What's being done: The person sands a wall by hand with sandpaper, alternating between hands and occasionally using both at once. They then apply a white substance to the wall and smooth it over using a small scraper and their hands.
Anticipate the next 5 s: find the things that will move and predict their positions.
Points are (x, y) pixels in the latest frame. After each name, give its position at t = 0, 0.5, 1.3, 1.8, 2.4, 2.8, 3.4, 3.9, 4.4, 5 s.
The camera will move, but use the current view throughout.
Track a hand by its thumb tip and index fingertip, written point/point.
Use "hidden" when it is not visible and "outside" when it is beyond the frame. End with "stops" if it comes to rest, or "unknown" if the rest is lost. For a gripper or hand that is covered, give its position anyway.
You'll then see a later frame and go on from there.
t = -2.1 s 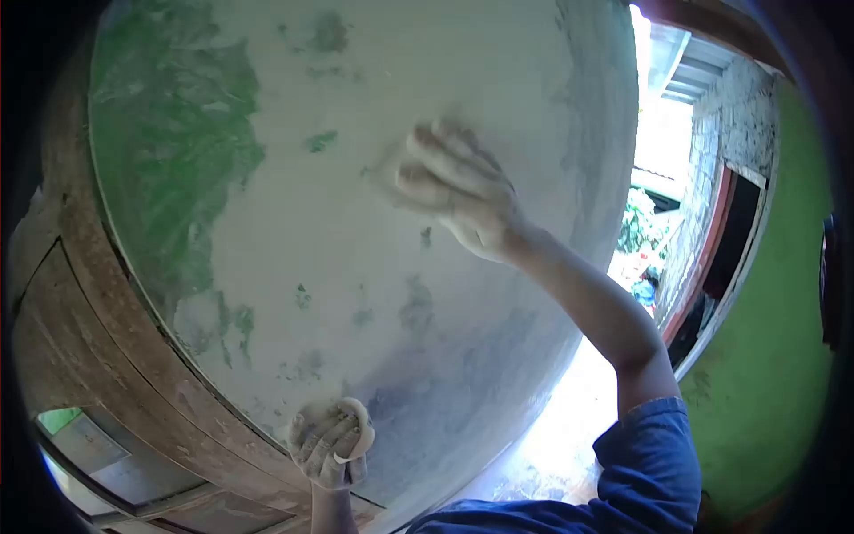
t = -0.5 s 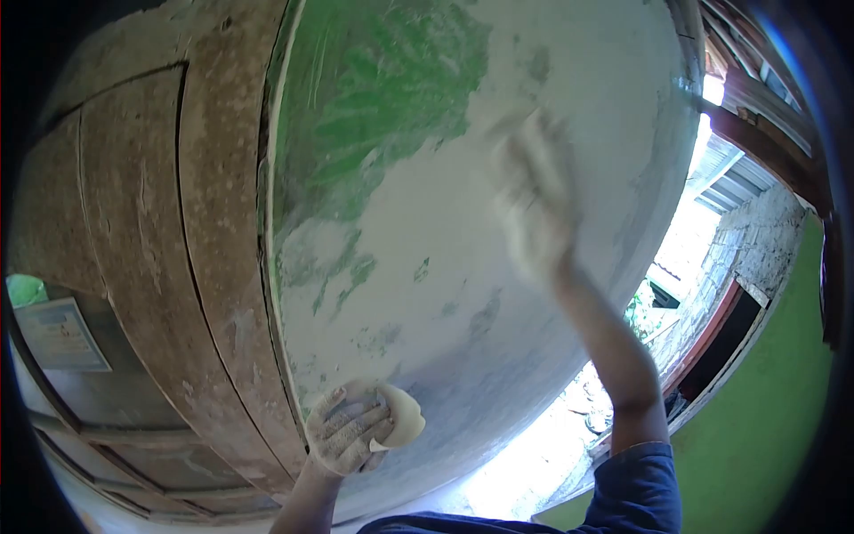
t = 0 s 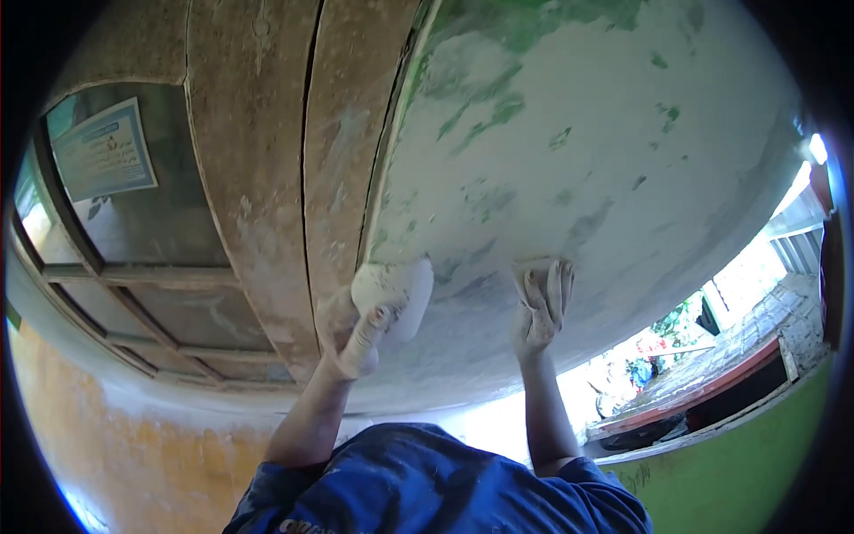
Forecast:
dusty cream sandpaper piece: (540, 278) (605, 284) (658, 269) (649, 201) (663, 192) (697, 196) (678, 195) (721, 146) (761, 162) hidden
rounded dusty cream sandpaper piece: (394, 295) (373, 305) (364, 302) (363, 303) (365, 302) (351, 301) (357, 302) (363, 305) stops
left hand: (381, 304)/(390, 278) (355, 310)/(357, 277) (353, 313)/(338, 272) (351, 313)/(341, 271) (352, 306)/(340, 269) (336, 305)/(325, 271) (344, 307)/(337, 272) (346, 309)/(346, 279) (356, 315)/(360, 291) (360, 313)/(365, 295)
right hand: (525, 292)/(527, 273) (587, 285)/(611, 273) (648, 270)/(654, 258) (636, 225)/(648, 209) (681, 213)/(685, 180) (686, 210)/(697, 192) (674, 224)/(672, 207) (710, 157)/(723, 149) (761, 151)/(760, 143) unknown

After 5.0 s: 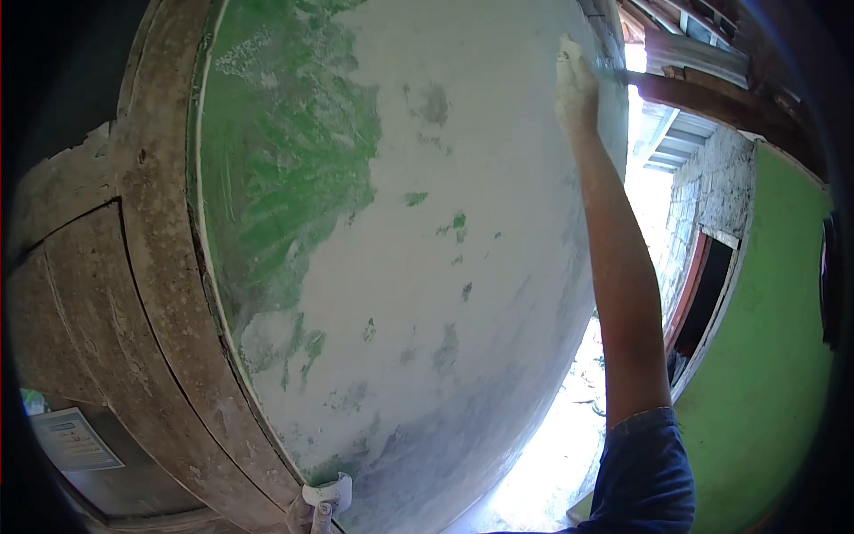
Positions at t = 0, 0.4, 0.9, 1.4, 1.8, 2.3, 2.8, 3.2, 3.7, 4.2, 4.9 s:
dusty cream sandpaper piece: (568, 64) (536, 50) (539, 83) (509, 122) (540, 108) (534, 101) (550, 87) (512, 59) outside outside (415, 362)
right hand: (558, 54)/(561, 36) (526, 40)/(530, 23) (521, 90)/(517, 63) (507, 128)/(500, 101) (531, 113)/(534, 87) (525, 105)/(521, 83) (547, 87)/(543, 68) (508, 67)/(496, 44) outside outside (406, 376)/(387, 372)

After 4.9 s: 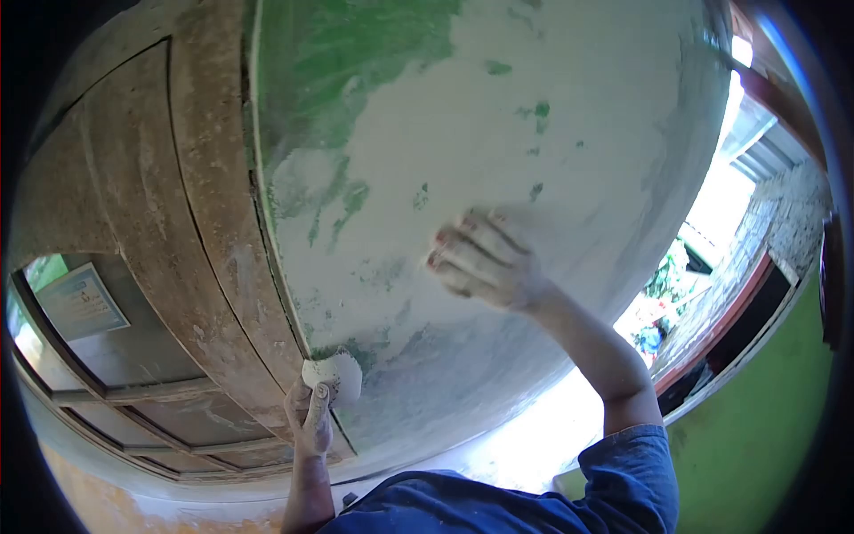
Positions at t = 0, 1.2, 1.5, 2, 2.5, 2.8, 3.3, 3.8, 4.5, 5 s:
dusty cream sandpaper piece: (463, 254) (637, 167) (547, 199) (632, 164) (644, 162) (538, 205) (613, 170) (566, 237) (579, 258) (567, 185)
left hand: (321, 387)/(322, 358) (313, 387)/(301, 355) (311, 384)/(296, 357) (317, 387)/(303, 356) (309, 386)/(293, 359) (310, 386)/(296, 360) (315, 389)/(304, 360) (310, 389)/(299, 360) (314, 386)/(298, 358) (324, 385)/(317, 360)
right hand: (449, 268)/(430, 257) (620, 163)/(624, 152) (556, 198)/(551, 181) (622, 161)/(627, 151) (631, 160)/(639, 152) (511, 220)/(520, 198) (594, 173)/(602, 162) (541, 246)/(552, 226) (557, 259)/(569, 246) (568, 191)/(571, 173)

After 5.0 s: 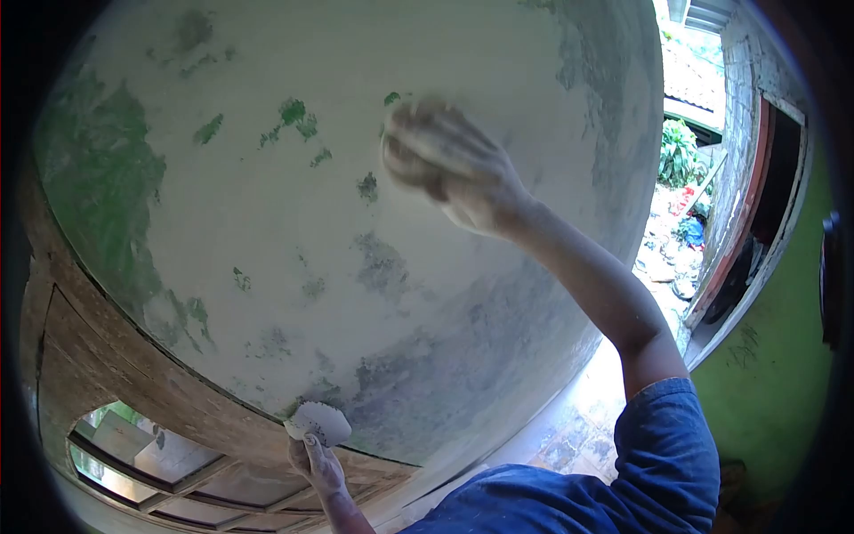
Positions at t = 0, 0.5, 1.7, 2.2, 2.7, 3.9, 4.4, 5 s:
dusty cream sandpaper piece: (416, 151) (458, 133) (518, 45) (454, 117) (480, 312) (489, 335) (487, 336) (486, 346)
rounded dusty cream sandpaper piece: (319, 423) (320, 426) (317, 425) (321, 424) (296, 432) hidden hidden outside
left hand: (305, 436)/(299, 415) (305, 438)/(302, 417) (304, 436)/(305, 416) (309, 437)/(302, 414) (274, 437)/(268, 414) unknown
right hand: (428, 154)/(408, 137) (448, 157)/(427, 146) (510, 51)/(505, 35) (443, 137)/(430, 109) (474, 325)/(461, 309) (475, 341)/(479, 320) (474, 343)/(480, 320) (468, 353)/(480, 328)

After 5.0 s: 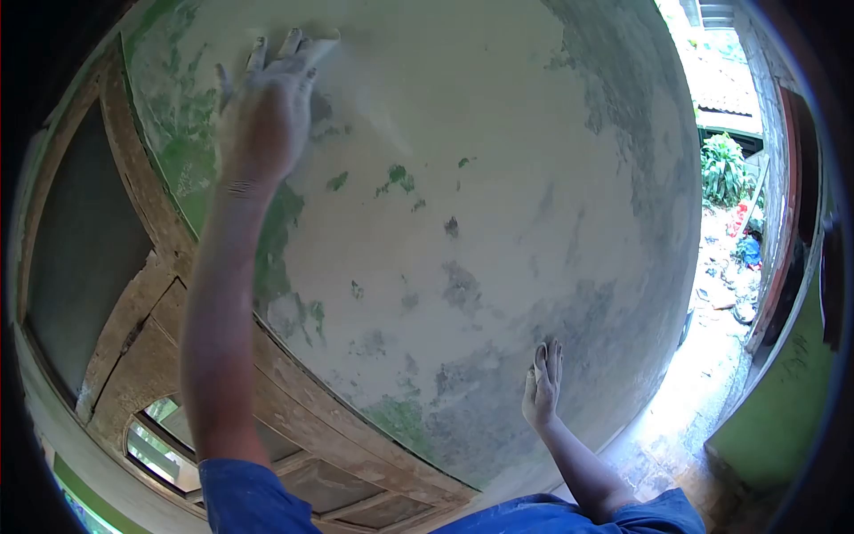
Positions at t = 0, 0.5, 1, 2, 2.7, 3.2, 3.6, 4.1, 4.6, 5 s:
dusty cream sandpaper piece: (546, 363) (543, 379) (555, 381) (547, 392) (390, 219) (367, 304) (369, 250) (347, 266) (361, 218) (366, 200)
rounded dusty cream sandpaper piece: (304, 56) (407, 159) (458, 335) (340, 237) (415, 412) (423, 412) stops
left hand: (312, 87)/(343, 55) (388, 172)/(414, 145) (450, 344)/(477, 324) (326, 269)/(338, 225) (422, 424)/(415, 406) (424, 426)/(420, 407) stops
right hand: (530, 370)/(540, 347) (535, 388)/(535, 369) (549, 389)/(551, 366) (543, 398)/(540, 377) (389, 246)/(370, 227) (373, 297)/(353, 291) (374, 261)/(350, 255) (351, 279)/(332, 267) (367, 228)/(350, 213) (380, 227)/(355, 207)

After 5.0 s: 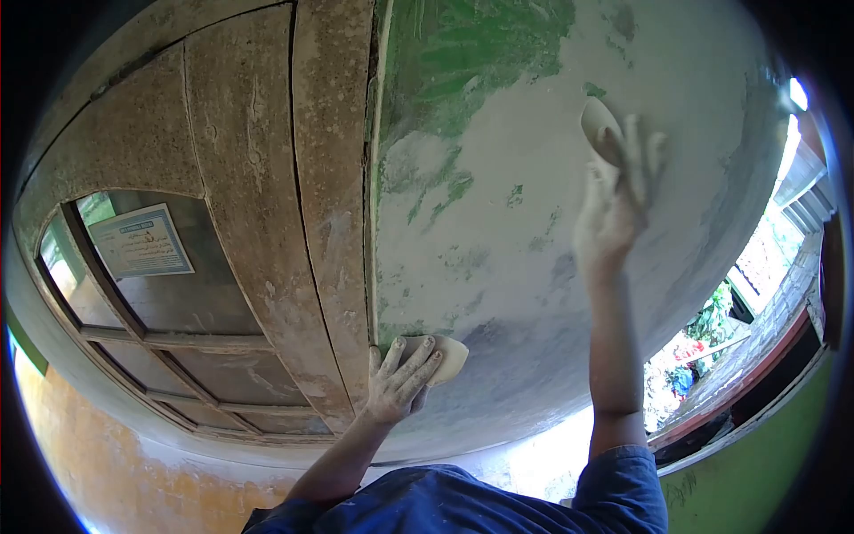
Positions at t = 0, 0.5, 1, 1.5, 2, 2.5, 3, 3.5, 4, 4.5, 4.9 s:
dusty cream sandpaper piece: (602, 133) (623, 165) (611, 132) (505, 198) (595, 146) (533, 211) (685, 150) (668, 260) (566, 379) (639, 305) hidden
rounded dusty cream sandpaper piece: (436, 358) (436, 358) (436, 357) (437, 358) (438, 358) (434, 360) (430, 365) (426, 376) (428, 379) (428, 378) (404, 378)
left hand: (425, 373)/(437, 354) (428, 374)/(437, 353) (426, 373)/(438, 353) (428, 375)/(439, 354) (428, 375)/(438, 355) (427, 376)/(438, 356) (425, 383)/(437, 362) (415, 390)/(430, 370) (414, 395)/(430, 375) (421, 395)/(434, 374) (397, 391)/(404, 371)
right hand: (577, 161)/(596, 131) (613, 176)/(617, 156) (599, 176)/(591, 141) (538, 199)/(524, 176) (588, 186)/(575, 166) (554, 232)/(545, 204) (685, 150)/(694, 133) (654, 267)/(667, 257) (567, 375)/(571, 373) (632, 299)/(645, 289) (638, 301)/(641, 297)

